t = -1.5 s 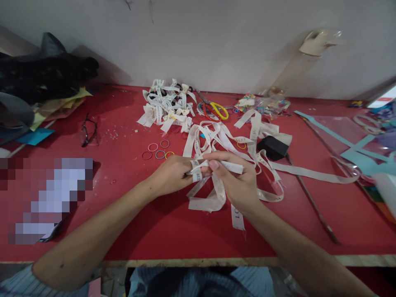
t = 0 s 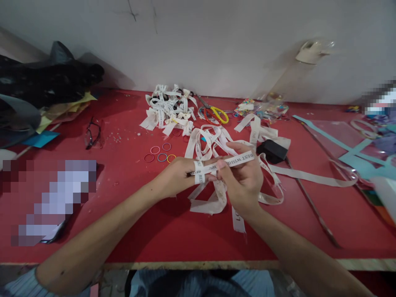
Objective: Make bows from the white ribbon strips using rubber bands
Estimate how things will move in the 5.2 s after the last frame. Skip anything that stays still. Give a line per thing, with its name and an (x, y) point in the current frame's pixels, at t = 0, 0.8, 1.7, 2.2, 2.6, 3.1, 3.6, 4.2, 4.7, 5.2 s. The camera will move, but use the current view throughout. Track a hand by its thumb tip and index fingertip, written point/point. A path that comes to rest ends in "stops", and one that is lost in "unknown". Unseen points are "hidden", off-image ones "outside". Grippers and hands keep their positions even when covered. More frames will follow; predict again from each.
white printed ribbon strip: (204, 169) (187, 159) (187, 165) stops
left hand: (213, 177)/(213, 181) (188, 137)/(206, 146) (194, 142)/(209, 151) (199, 144)/(212, 153) (201, 146)/(211, 155) (203, 150)/(213, 155) (202, 149)/(212, 154) (203, 150)/(211, 156) stops
right hand: (219, 160)/(221, 153) (198, 170)/(196, 166) (189, 177)/(183, 175) (194, 173)/(187, 172) (195, 169)/(191, 168) (197, 169)/(192, 170) (194, 170)/(190, 167) stops

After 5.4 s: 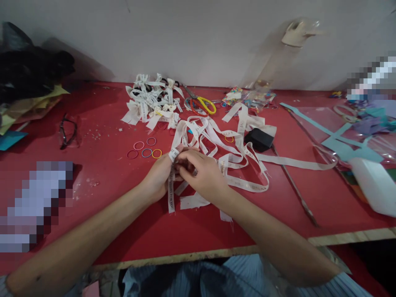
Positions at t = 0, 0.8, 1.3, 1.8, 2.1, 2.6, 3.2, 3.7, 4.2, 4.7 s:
left hand: (187, 144)/(195, 150) (188, 147)/(195, 152) (187, 146)/(192, 155) (189, 148)/(189, 158) (189, 148)/(188, 159) (189, 148)/(186, 160) (188, 147)/(187, 159) (190, 145)/(190, 158) (188, 147)/(187, 159) (191, 146)/(185, 160)

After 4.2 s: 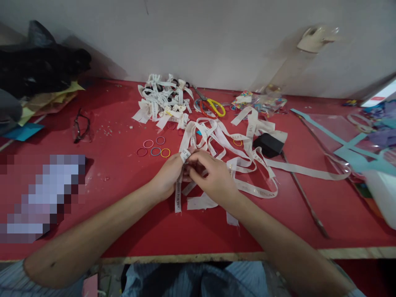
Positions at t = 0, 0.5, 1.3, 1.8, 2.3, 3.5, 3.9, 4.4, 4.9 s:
white printed ribbon strip: (184, 161) (184, 161) (185, 161) (184, 161) (182, 161) (183, 163) (181, 157) (168, 157) (162, 157)
right hand: (192, 169)/(187, 166) (192, 166)/(185, 166) (191, 168)/(187, 167) (191, 169)/(186, 165) (192, 164)/(186, 161) (192, 166)/(185, 170) (196, 173)/(190, 179) (169, 156)/(168, 165) (169, 153)/(174, 159)

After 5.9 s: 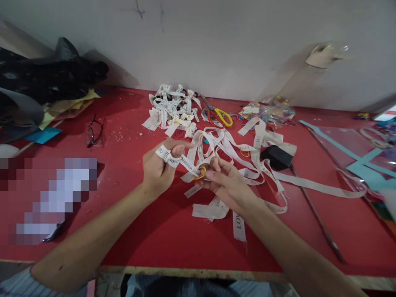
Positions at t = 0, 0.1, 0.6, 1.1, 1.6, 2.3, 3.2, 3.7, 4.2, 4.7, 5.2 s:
white printed ribbon strip: (178, 162) (178, 164) (186, 170) (179, 160) (183, 169) (192, 162) (189, 162) (190, 164) (189, 163) (190, 163) (192, 165)
yellow rubber band: (200, 172) (200, 173) (199, 172) (199, 174) (196, 175) (194, 170) (193, 159) (194, 165) (193, 161) (193, 163) (194, 165)
left hand: (181, 148)/(193, 148) (185, 151)/(197, 151) (194, 156)/(207, 159) (182, 147)/(195, 148) (190, 156)/(205, 157) (200, 150)/(205, 160) (200, 149)/(205, 155) (201, 151)/(210, 160) (196, 147)/(212, 155) (203, 151)/(212, 158) (205, 153)/(208, 162)
right hand: (205, 171)/(218, 173) (204, 172)/(217, 174) (201, 174)/(214, 175) (201, 173)/(213, 174) (201, 174)/(212, 175) (204, 170)/(214, 172) (196, 178)/(200, 173) (193, 181)/(186, 172) (195, 179)/(189, 162) (194, 180)/(187, 165) (195, 180)/(189, 168)

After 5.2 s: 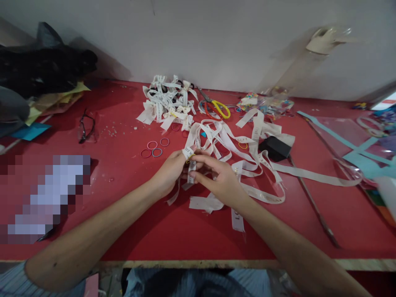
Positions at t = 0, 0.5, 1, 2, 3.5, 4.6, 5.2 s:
left hand: (202, 145)/(205, 154) (202, 149)/(197, 162) (204, 151)/(201, 163) (203, 151)/(196, 166) stops
right hand: (192, 173)/(186, 161) (192, 174)/(190, 164) (193, 176)/(190, 173) (193, 177)/(191, 173) (193, 177)/(192, 176) stops

